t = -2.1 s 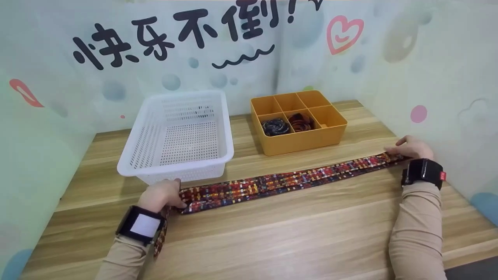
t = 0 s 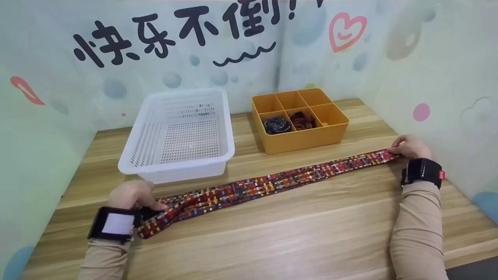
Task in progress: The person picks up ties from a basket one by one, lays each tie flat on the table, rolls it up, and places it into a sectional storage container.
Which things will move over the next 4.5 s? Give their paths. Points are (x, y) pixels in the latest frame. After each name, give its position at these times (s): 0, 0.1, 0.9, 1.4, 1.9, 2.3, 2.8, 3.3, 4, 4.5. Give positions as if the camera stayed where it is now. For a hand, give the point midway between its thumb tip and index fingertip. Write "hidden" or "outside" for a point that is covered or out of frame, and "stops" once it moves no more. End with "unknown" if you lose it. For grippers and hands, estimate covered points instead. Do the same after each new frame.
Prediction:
red multicolored patterned tie: (272, 184) (271, 184) (266, 183) (258, 183) (260, 183) (260, 182) (265, 182) (267, 182) (262, 182) (261, 182)
right hand: (389, 145) (390, 145) (385, 145) (381, 147) (384, 147) (385, 148) (389, 146) (390, 145) (378, 146) (381, 146)

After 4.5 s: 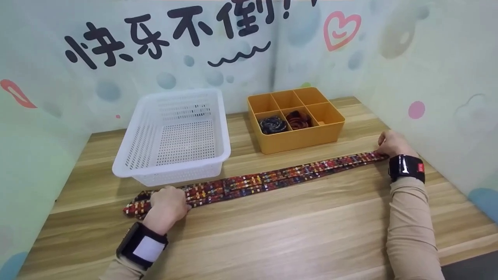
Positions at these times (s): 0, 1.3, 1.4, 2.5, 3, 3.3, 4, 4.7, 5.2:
left hand: (183, 199) (253, 200) (254, 199) (254, 195) (255, 194) (255, 192) (254, 190) (253, 185) (253, 185)
right hand: (377, 144) (378, 148) (376, 148) (360, 144) (362, 145) (351, 144) (351, 145) (344, 149) (343, 150)

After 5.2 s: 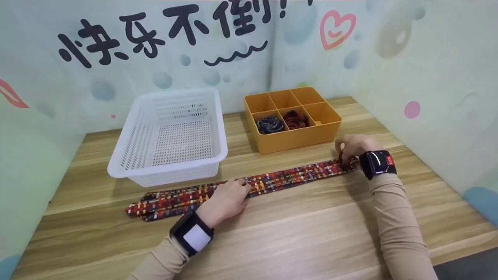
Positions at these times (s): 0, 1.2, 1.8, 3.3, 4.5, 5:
red multicolored patterned tie: (252, 184) (251, 184) (250, 184) (241, 187) stops
left hand: (246, 189) (245, 190) (245, 190) (315, 157) unknown
right hand: (341, 154) (325, 154) (324, 152) (325, 154) stops

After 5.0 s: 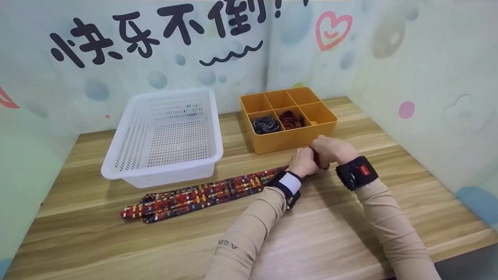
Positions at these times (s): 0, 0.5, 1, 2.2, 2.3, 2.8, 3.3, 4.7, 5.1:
left hand: (317, 158) (308, 157) (311, 158) (310, 160) (311, 160) (303, 161) (306, 163) (299, 166) (296, 165)
right hand: (320, 156) (316, 153) (313, 153) (313, 158) (314, 157) (306, 159) stops

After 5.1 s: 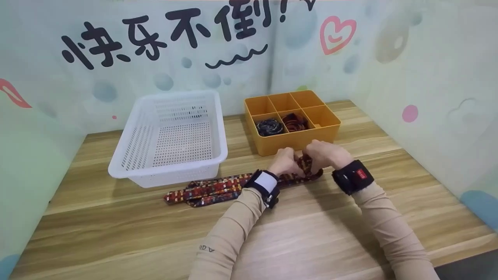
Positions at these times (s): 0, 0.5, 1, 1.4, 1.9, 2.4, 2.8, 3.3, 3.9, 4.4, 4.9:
red multicolored patterned tie: (243, 184) (240, 184) (244, 184) (237, 185) (297, 167) (294, 167) (293, 165) (291, 168) (291, 169) (287, 168) (290, 173)
left hand: (299, 167) (298, 165) (298, 169) (301, 170) (294, 163) (292, 162) (288, 163) (284, 164) (289, 165) (282, 167) (286, 171)
right hand: (311, 161) (309, 160) (310, 163) (305, 165) (300, 163) (298, 161) (296, 160) (296, 162) (294, 164) (288, 164) (297, 165)

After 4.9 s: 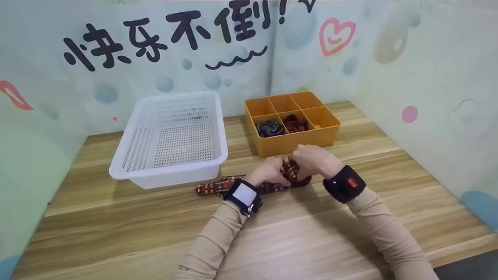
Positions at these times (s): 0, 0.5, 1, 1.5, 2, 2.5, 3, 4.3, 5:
red multicolored patterned tie: (290, 173) (275, 181) (274, 181) (272, 180) (272, 177) (273, 177) (272, 176) (279, 172) (278, 170)
left hand: (285, 172) (254, 186) (244, 187) (222, 190) (235, 190) (236, 190) (252, 185) (271, 178) (267, 179)
right hand: (297, 166) (289, 164) (277, 163) (285, 166) (291, 157) (284, 154) (279, 156) (285, 164) (280, 165)

